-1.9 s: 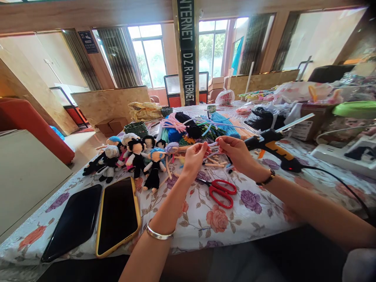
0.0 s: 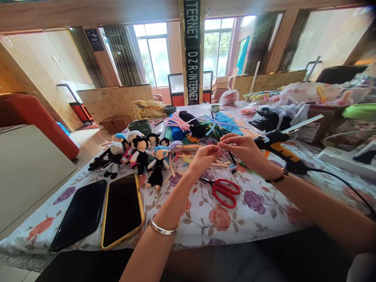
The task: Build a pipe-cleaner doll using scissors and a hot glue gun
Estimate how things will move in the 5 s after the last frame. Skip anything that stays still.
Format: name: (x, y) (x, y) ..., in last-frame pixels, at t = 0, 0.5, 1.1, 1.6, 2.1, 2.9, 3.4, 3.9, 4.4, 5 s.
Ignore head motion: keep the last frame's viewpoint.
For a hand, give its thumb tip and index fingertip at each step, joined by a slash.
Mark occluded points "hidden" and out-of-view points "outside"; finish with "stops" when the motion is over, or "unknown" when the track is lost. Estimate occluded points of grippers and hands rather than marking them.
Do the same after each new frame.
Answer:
lavender pipe cleaner: (219, 145) (224, 145) (224, 142) (218, 139) (215, 142) (210, 150) (209, 151) (209, 149) (209, 143) (214, 146)
lavender-haired pipe-cleaner doll: (177, 146) (179, 147) (180, 148) (187, 144) (190, 145) (188, 141) (180, 145) (178, 149) (176, 152) (176, 152)
left hand: (228, 151)/(223, 153) (178, 139)/(170, 135) (180, 153)/(176, 147) (183, 149)/(185, 136) (190, 148)/(194, 142) (194, 148)/(189, 135) (178, 152)/(182, 141) (186, 149)/(191, 136) (203, 133)/(210, 147) (209, 145)/(208, 146)
right hand: (219, 144)/(219, 148) (222, 138)/(222, 142) (225, 136)/(223, 139) (225, 135)/(222, 137) (221, 141)/(219, 141) (217, 146)/(215, 147) (216, 147)/(213, 149) (216, 147)/(213, 148) (219, 143)/(218, 143) (220, 146)/(222, 150)

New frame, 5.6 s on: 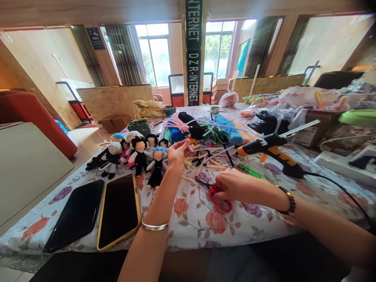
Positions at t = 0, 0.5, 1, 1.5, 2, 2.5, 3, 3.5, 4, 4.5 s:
red-handled scissors: (213, 190) (218, 182) (217, 189) (215, 172) (213, 158) (210, 161) (210, 163) stops
left hand: (192, 139)/(188, 142) (193, 139)/(189, 142) (196, 138)/(189, 142) (192, 139)/(190, 139) (190, 135)/(189, 139) (194, 134)/(191, 137) (198, 136)/(194, 138) stops
right hand: (216, 196)/(225, 192) (220, 186)/(226, 183) (215, 189)/(230, 192) unknown

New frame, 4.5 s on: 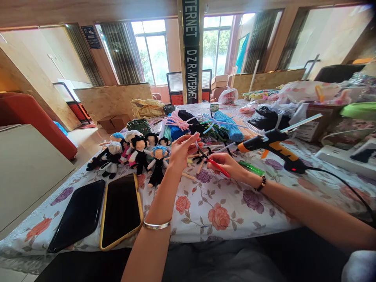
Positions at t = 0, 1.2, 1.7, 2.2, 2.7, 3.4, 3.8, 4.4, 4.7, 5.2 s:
lavender pipe cleaner: (196, 142) (199, 134) stops

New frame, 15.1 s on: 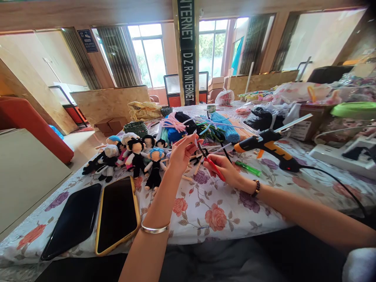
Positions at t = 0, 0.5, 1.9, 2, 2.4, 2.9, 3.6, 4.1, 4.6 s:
lavender pipe cleaner: (196, 136) (196, 136) (195, 136) (195, 136) (195, 136) (191, 143) (209, 148) (213, 153) (213, 146)
red-handled scissors: (210, 161) (210, 162) (210, 162) (209, 162) (210, 161) (214, 169) (224, 179) stops
left hand: (195, 135)/(196, 136) (196, 135)/(195, 136) (195, 135)/(195, 136) (196, 135)/(195, 136) (195, 135)/(195, 136) (187, 136)/(187, 137) (207, 144)/(206, 146) (216, 154)/(214, 156) (211, 144)/(211, 151)
right hand: (203, 164)/(209, 169) (202, 165)/(210, 170) (202, 165)/(210, 170) (202, 165)/(210, 170) (202, 164)/(209, 169) (211, 171)/(223, 171) (217, 158)/(216, 157) (217, 152)/(217, 159) (217, 145)/(218, 149)

